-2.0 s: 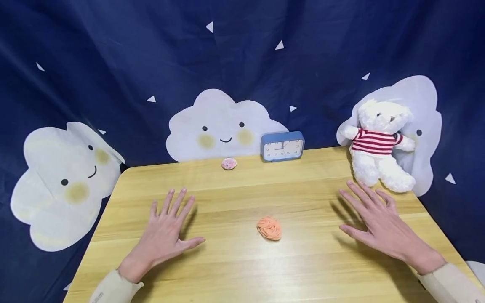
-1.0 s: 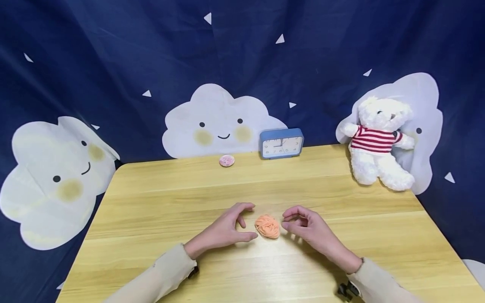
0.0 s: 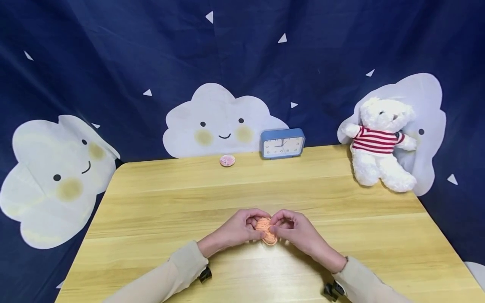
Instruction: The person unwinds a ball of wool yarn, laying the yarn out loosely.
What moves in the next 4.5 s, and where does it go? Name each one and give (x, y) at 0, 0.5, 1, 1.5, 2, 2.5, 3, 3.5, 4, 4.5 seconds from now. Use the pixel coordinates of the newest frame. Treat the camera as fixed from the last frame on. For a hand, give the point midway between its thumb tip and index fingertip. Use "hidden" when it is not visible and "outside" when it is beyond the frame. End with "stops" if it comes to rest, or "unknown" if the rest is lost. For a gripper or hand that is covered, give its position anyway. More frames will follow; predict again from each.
orange ball of wool yarn: (266, 230) (260, 224) (251, 221) (245, 216) (243, 211) (234, 210) (222, 205) (220, 207) (221, 205) (224, 205)
left hand: (266, 229) (259, 222) (250, 218) (246, 215) (242, 208) (240, 206) (229, 202) (225, 202) (227, 201) (229, 200)
right hand: (270, 229) (275, 221) (289, 216) (307, 216) (318, 218) (330, 218) (343, 213) (347, 212) (342, 217) (343, 218)

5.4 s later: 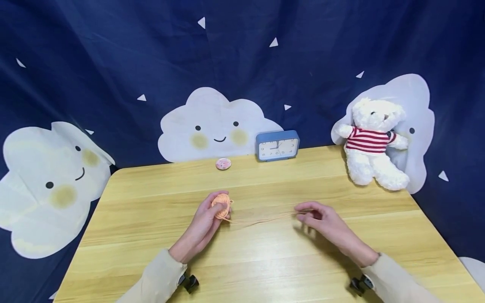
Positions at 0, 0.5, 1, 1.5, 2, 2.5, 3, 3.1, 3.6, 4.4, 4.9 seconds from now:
orange ball of wool yarn: (221, 206) (222, 204) (222, 203) (220, 203) (219, 205) (214, 207) (210, 208) (211, 208) (209, 206) (207, 210) (211, 206)
left hand: (225, 201) (227, 199) (226, 197) (223, 197) (224, 198) (224, 200) (215, 201) (213, 200) (208, 196) (207, 201) (212, 203)
right hand: (297, 214) (251, 224) (236, 232) (248, 228) (269, 219) (287, 212) (310, 204) (314, 203) (327, 202) (331, 206) (330, 207)

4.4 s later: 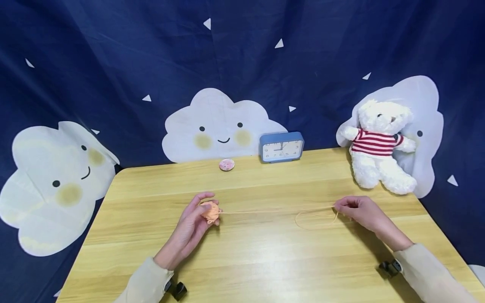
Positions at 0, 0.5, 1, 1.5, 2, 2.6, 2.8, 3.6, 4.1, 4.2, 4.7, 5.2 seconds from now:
orange ball of wool yarn: (211, 211) (215, 207) (218, 204) (221, 205) (222, 205) (220, 206) (219, 207) (212, 206) (211, 205) (211, 205) (203, 203) (200, 201)
left hand: (211, 202) (215, 204) (219, 201) (223, 202) (224, 202) (224, 202) (225, 203) (216, 200) (214, 201) (213, 201) (202, 200) (198, 194)
right hand: (336, 208) (335, 210) (333, 201) (288, 202) (247, 211) (250, 211) (257, 207) (298, 197) (322, 194) (326, 194) (337, 202) (331, 211)

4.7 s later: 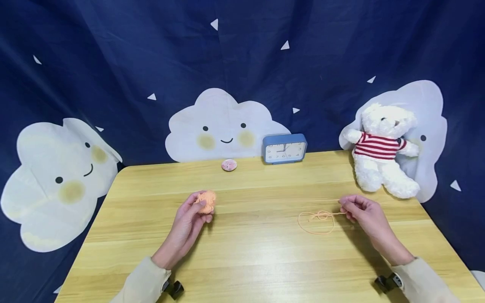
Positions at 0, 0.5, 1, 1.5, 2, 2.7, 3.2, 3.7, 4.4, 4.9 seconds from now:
orange ball of wool yarn: (205, 202) (202, 200) (212, 202) (216, 202) (218, 202) (214, 209) (205, 205) (199, 205) (197, 200) (201, 200)
left hand: (205, 199) (201, 194) (208, 196) (211, 198) (212, 198) (215, 204) (206, 201) (201, 199) (197, 196) (201, 197)
right hand: (339, 204) (334, 213) (330, 207) (280, 204) (249, 215) (288, 208) (317, 200) (344, 198) (338, 211) (327, 203)

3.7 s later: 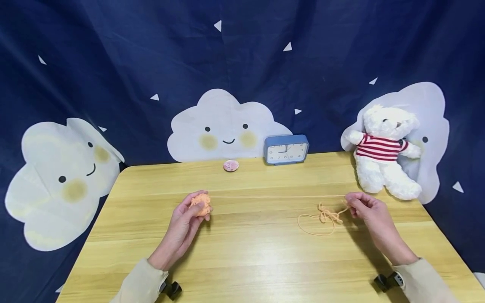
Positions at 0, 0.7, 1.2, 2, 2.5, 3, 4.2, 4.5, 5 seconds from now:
right hand: (346, 199) (340, 212) (329, 204) (247, 206) (241, 212) (281, 194) (341, 196) (356, 196) (348, 205)

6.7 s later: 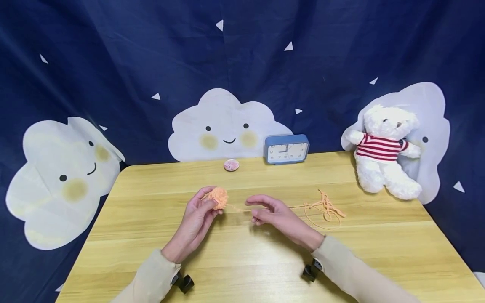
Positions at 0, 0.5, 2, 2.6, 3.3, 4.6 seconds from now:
orange ball of wool yarn: (217, 198) (221, 197) (209, 206) (201, 200) stops
left hand: (216, 196) (220, 191) (206, 201) (197, 199) (193, 197) (191, 193)
right hand: (249, 209) (238, 212) (312, 190) (330, 197) (352, 195) (351, 209)

